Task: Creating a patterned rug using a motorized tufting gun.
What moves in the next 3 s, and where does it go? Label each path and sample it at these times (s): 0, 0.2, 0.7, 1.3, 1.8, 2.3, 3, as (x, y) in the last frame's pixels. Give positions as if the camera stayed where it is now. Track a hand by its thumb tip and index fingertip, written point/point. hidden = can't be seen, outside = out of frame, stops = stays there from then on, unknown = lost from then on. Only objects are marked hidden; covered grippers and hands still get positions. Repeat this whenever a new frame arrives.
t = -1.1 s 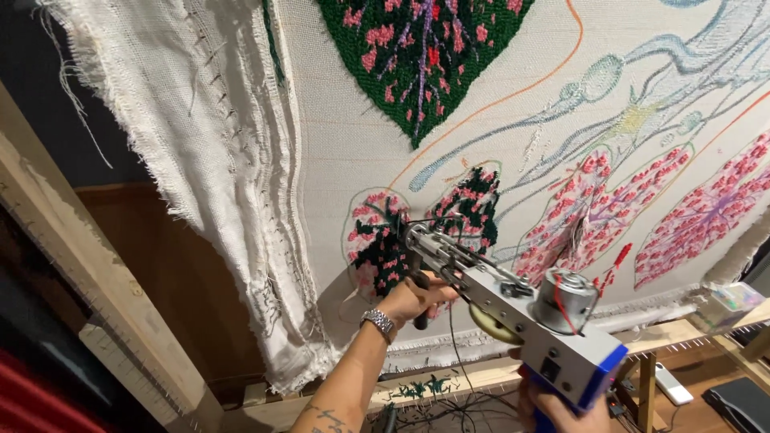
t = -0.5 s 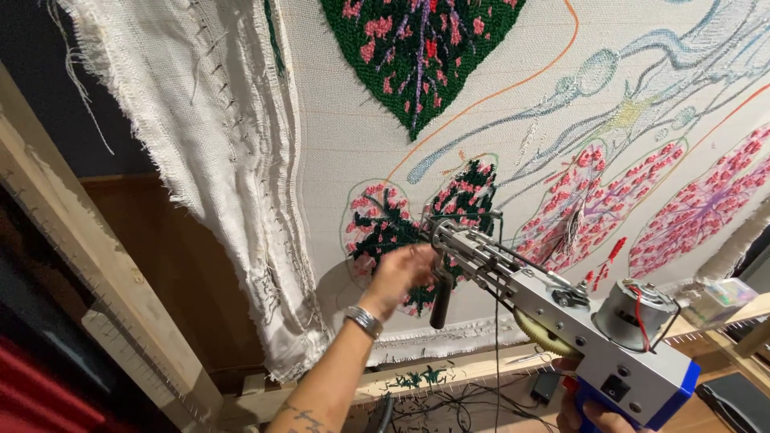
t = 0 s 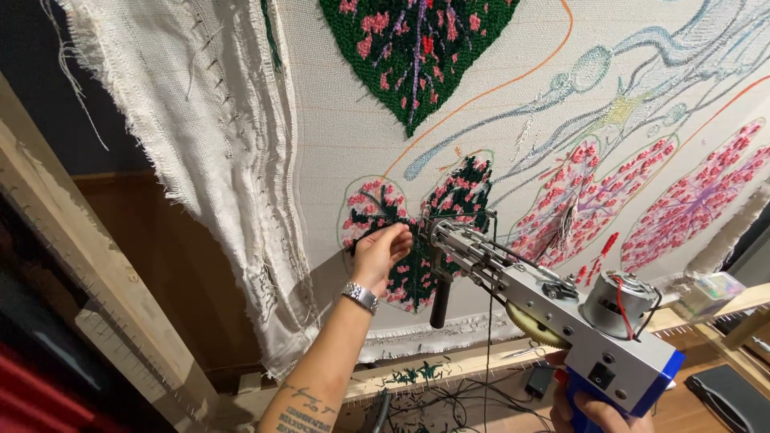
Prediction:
silver and blue tufting gun: (568, 322) (557, 318) (532, 304) (522, 300) (501, 292) (507, 298) (510, 299)
left hand: (398, 227)/(405, 228) (411, 263)/(415, 259) (451, 289)/(456, 280) (451, 279)/(452, 280) (427, 264)/(423, 270) (427, 267)/(420, 277) (427, 266)/(419, 280)
right hand: (582, 402)/(565, 359) (575, 399)/(560, 358) (545, 378)/(536, 337) (528, 367)/(524, 328) (488, 351)/(482, 334) (493, 354)/(482, 338) (494, 358)/(483, 342)

